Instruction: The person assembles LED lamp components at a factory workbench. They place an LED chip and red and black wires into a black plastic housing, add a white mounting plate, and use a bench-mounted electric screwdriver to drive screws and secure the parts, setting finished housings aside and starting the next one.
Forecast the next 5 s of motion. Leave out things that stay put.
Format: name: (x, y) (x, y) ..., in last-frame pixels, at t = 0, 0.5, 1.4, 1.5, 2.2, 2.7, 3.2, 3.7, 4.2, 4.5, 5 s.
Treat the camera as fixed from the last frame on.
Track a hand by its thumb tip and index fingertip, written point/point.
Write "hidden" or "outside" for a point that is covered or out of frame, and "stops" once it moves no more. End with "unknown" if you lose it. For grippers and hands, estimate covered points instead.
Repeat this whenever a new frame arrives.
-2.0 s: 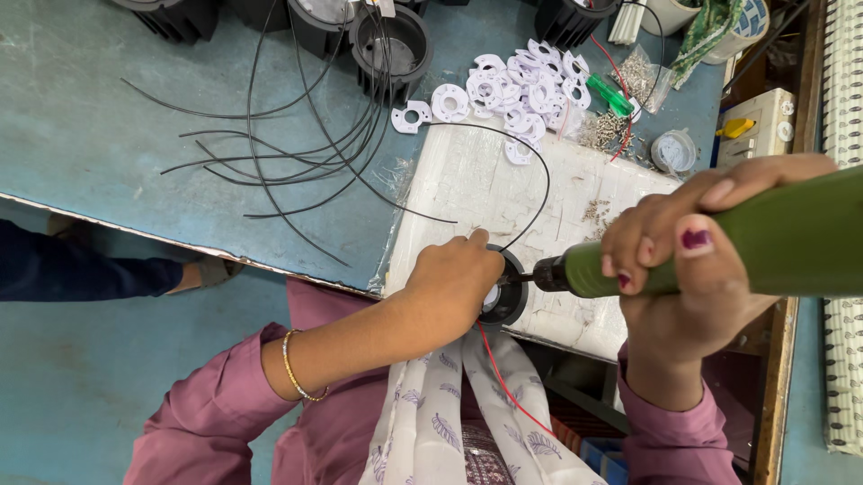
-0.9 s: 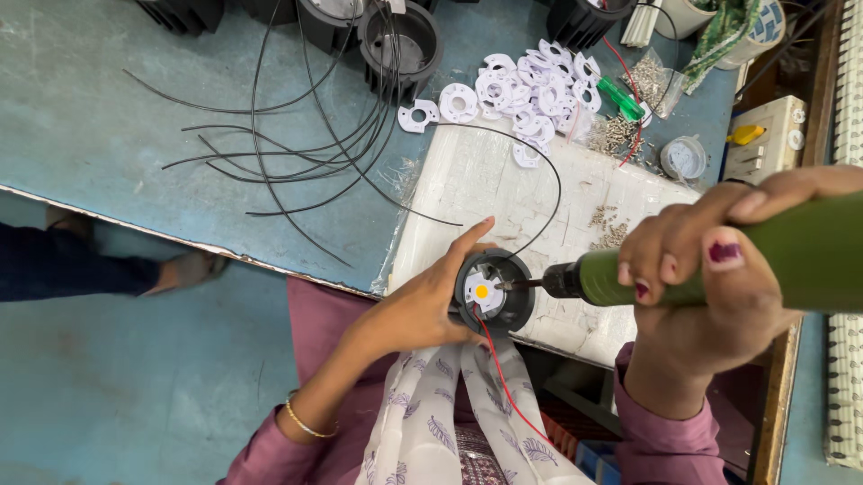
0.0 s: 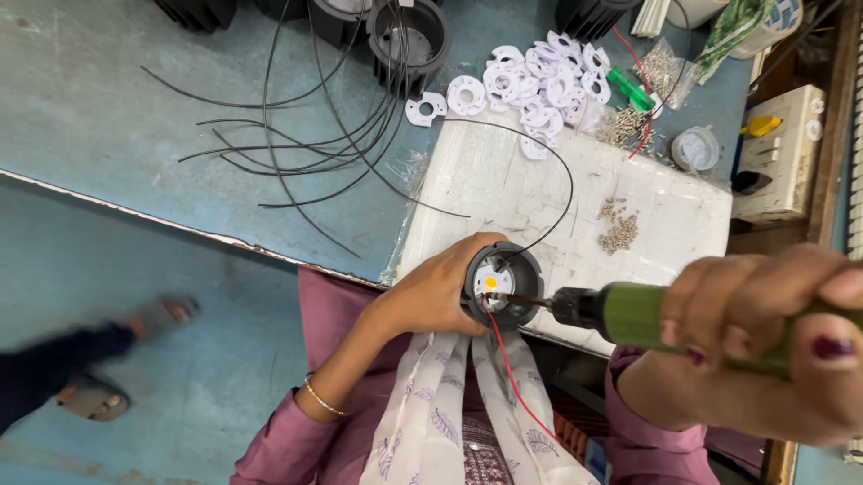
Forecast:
green electric screwdriver: (721, 323) (678, 292) (648, 282) (646, 278) (637, 292) (718, 312) (844, 282) outside stops
black lamp housing with LED and white plate: (502, 287) (500, 286) (499, 285) (500, 285) (498, 286) (499, 285) (501, 285) (527, 297) (525, 309) (518, 291) (516, 284)
black lead wire: (566, 167) (566, 167) (566, 167) (566, 167) (566, 167) (566, 167) (566, 167) (566, 167) (633, 288) (604, 303) (556, 328)
left hand: (485, 332)/(505, 243) (483, 334)/(504, 240) (487, 332)/(504, 239) (485, 331)/(504, 239) (484, 334)/(502, 242) (491, 333)/(506, 242) (499, 332)/(509, 241) (494, 327)/(517, 229) (510, 325)/(516, 231) (498, 288)/(497, 209) (501, 292)/(488, 206)
right hand: (852, 342)/(833, 287) (757, 285)/(759, 241) (752, 268)/(751, 229) (741, 274)/(751, 215) (774, 361)/(669, 249) (725, 270)/(756, 238) unknown

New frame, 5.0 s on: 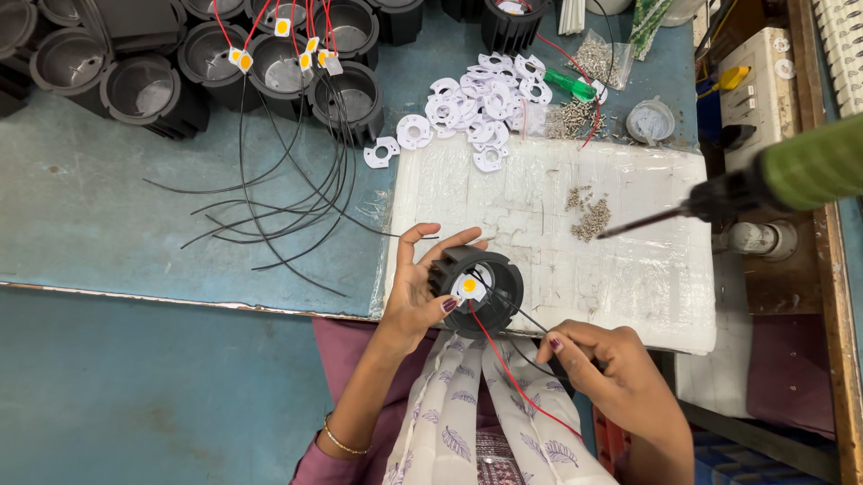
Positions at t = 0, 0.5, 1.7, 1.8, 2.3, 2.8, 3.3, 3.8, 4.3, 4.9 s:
black lamp housing with LED and white plate: (476, 290) (474, 296) (488, 320) (489, 318) (478, 299) (466, 287) (500, 329) (503, 340) (528, 320) (466, 335)
black lead wire: (531, 323) (533, 335) (504, 373) (504, 372) (423, 239) (405, 242) (407, 264) (387, 246) (412, 231) (412, 231)
left hand: (457, 300)/(439, 224) (464, 316)/(437, 231) (491, 357)/(426, 225) (493, 357)/(424, 226) (489, 331)/(452, 233) (438, 295)/(405, 216) (358, 190)/(330, 166) (293, 156)/(303, 137) (340, 179)/(330, 148) (408, 270)/(455, 255)
right hand: (557, 346)/(548, 364) (558, 353)/(549, 372) (516, 339)/(516, 337) (515, 336)/(515, 334) (500, 315)/(498, 305) (525, 306)/(525, 273) (529, 339)/(501, 286) (539, 364)/(508, 297) (550, 330)/(521, 277) (474, 335)/(484, 285)

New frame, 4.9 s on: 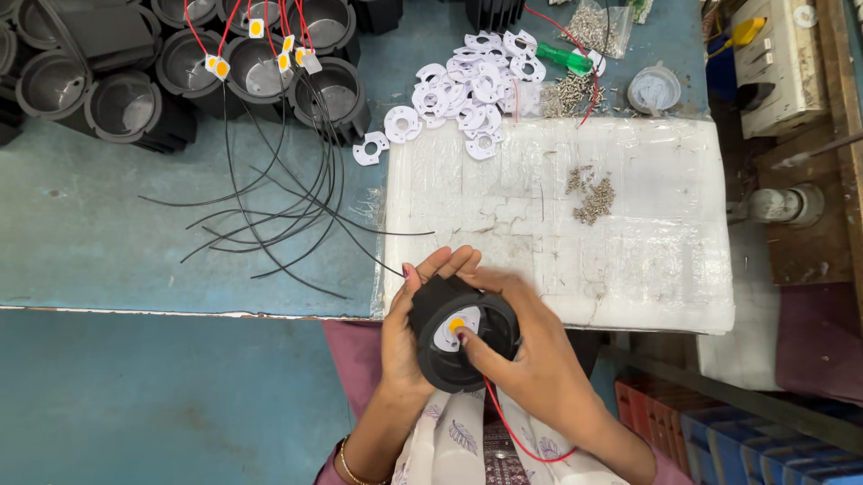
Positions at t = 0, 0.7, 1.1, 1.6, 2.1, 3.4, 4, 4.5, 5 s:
black lamp housing with LED and white plate: (464, 333) (468, 331) (481, 348) (495, 280) (496, 278) (498, 287) (516, 295) (509, 290) (524, 326)
red lead wire: (523, 447) (523, 447) (523, 447) (542, 370) (606, 315) (556, 418) (528, 394) (528, 403) (527, 406)
left hand: (402, 270)/(450, 251) (416, 267)/(457, 259) (430, 263)/(474, 264) (456, 284)/(479, 260) (450, 279)/(477, 259) (464, 301)/(471, 258) (522, 348)/(498, 254) (505, 318)/(488, 253) (498, 342)/(513, 270)
right hand: (470, 334)/(478, 281) (477, 321)/(476, 290) (504, 321)/(487, 296) (550, 313)/(519, 289) (828, 324)/(807, 326) (548, 335)/(568, 373) (526, 315)/(524, 338) (506, 345)/(514, 306) (537, 262)/(521, 258)

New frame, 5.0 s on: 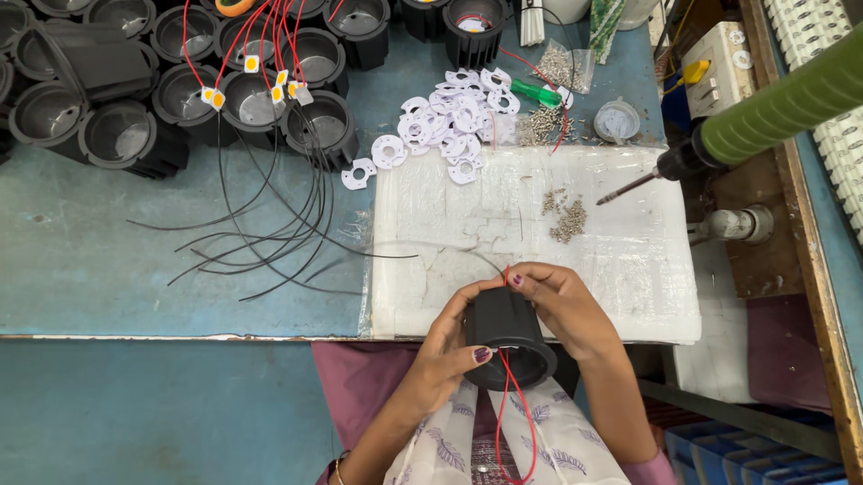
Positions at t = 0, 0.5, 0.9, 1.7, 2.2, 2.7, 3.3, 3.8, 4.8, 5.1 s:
black lamp housing with LED and white plate: (507, 337) (508, 342) (493, 338) (484, 326) (478, 325) (476, 317) (464, 314) (461, 311) (456, 211) outside
red lead wire: (512, 418) (531, 258) (526, 249) (556, 242) (565, 230) (570, 233) (563, 217) (552, 232) (562, 14) outside
left hand: (483, 353)/(495, 285) (481, 357)/(498, 289) (451, 341)/(486, 281) (478, 356)/(470, 271) (471, 349)/(466, 269) (458, 324)/(454, 276) (441, 315)/(440, 280) (441, 303)/(437, 287) (414, 262)/(398, 229) (424, 255)/(418, 231)
right hand: (517, 278)/(503, 275) (559, 249)/(553, 245) (523, 269)/(496, 272) (511, 258)/(490, 264) (515, 250)/(495, 259) (522, 242)/(502, 253) (506, 239)/(486, 248) (508, 241)/(489, 253) (464, 184)/(452, 159) outside

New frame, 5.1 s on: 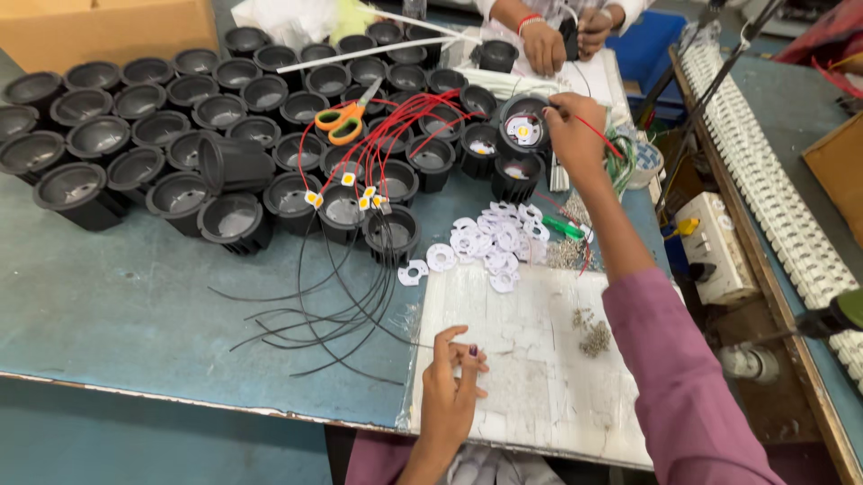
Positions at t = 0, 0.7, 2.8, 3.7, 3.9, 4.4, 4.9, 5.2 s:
black lamp housing with LED and white plate: (525, 125) (494, 119) stops
LED chip with red and black wires: hidden hidden hidden outside (549, 456) (537, 445) stops
red lead wire: (596, 132) (514, 158) stops
left hand: (473, 351)/(468, 329) (471, 355)/(477, 344) (454, 172)/(472, 150) outside (540, 460)/(545, 471) (519, 444)/(531, 455) stops
right hand: (541, 108)/(547, 97) (431, 242)/(420, 197) (707, 392)/(702, 376) outside (665, 380)/(661, 366) (641, 273)/(643, 266) (648, 266)/(645, 262) (654, 265)/(646, 261)

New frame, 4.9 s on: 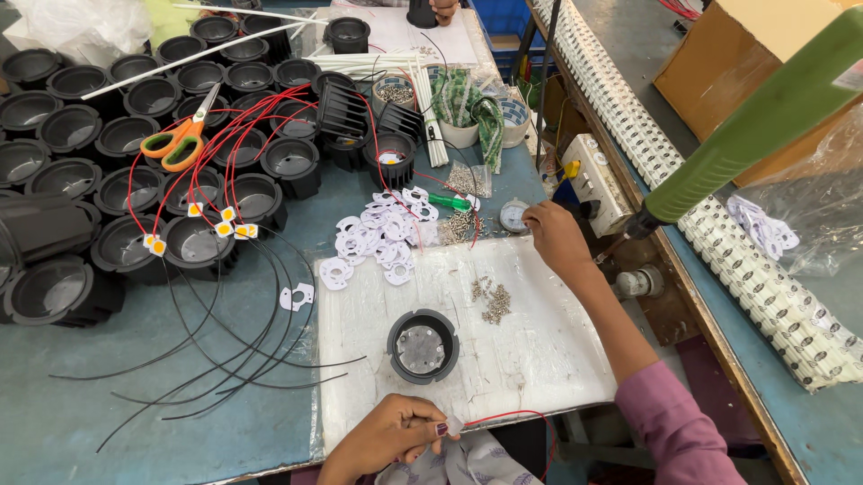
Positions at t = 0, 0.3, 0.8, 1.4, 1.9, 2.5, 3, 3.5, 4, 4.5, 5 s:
LED chip with red and black wires: (453, 426) (451, 424) (449, 420) (448, 420) (435, 423) (433, 425) (434, 425) (426, 428) (428, 427) (429, 421) (438, 383)
small white applicator stick: (520, 218) (524, 218) (532, 211) (533, 229) (531, 231) (527, 224) (516, 217) (528, 207) (526, 213) (547, 206) (518, 261)
left hand: (439, 430)/(450, 437) (438, 428)/(451, 436) (436, 425)/(448, 435) (432, 426)/(447, 433) (415, 425)/(429, 433) (414, 427)/(426, 435) (416, 428)/(428, 433) (409, 428)/(422, 434) (411, 429)/(423, 432) (411, 425)/(419, 432) (415, 393)/(431, 396)
right hand: (529, 222)/(526, 218) (536, 218)/(529, 216) (542, 211)/(540, 211) (535, 230)/(530, 232) (523, 230)/(519, 232) (535, 221)/(530, 221) (526, 215)/(521, 211) (541, 202)/(537, 201) (541, 214)/(534, 212) (563, 203)/(557, 201) (543, 269)/(536, 262)

